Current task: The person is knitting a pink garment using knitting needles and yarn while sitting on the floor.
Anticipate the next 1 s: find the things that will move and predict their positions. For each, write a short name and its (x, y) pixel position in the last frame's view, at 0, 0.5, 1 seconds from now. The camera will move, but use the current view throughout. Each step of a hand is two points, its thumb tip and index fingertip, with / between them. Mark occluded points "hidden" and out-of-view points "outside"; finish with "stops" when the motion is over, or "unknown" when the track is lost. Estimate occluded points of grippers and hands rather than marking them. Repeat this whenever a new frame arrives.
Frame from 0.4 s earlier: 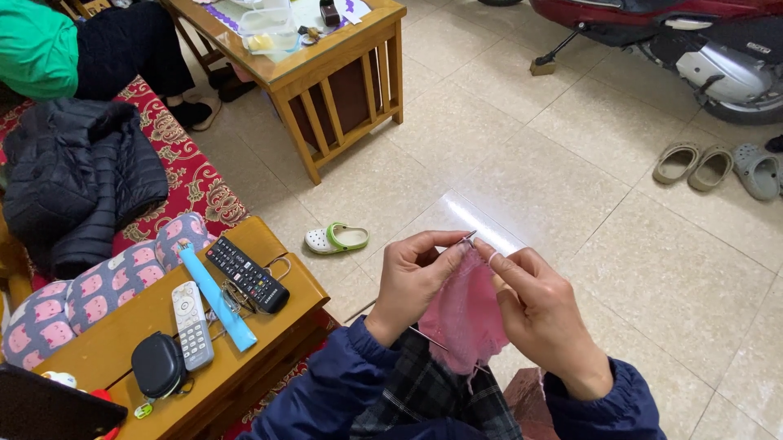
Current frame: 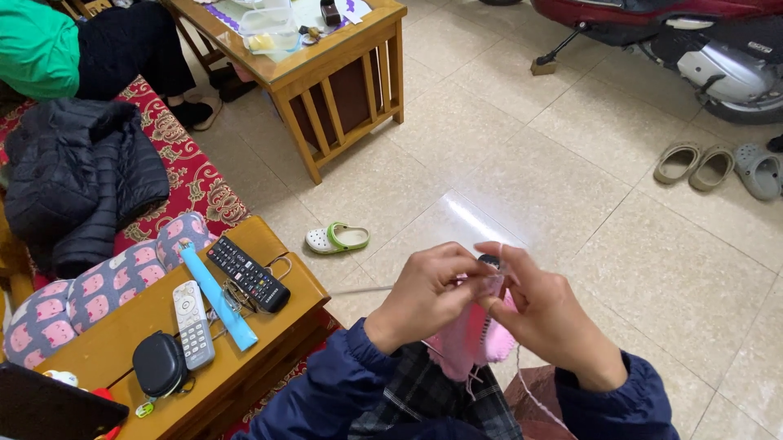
metal knitting needle: (389, 287) (474, 258) (484, 248)
metal knitting needle: (493, 274) (488, 260) (465, 241)
left hand: (493, 284)/(499, 275) (474, 261)/(483, 252) (478, 254)/(459, 271)
right hand: (483, 301)/(479, 250) (499, 281)/(505, 292) (483, 276)/(484, 220)

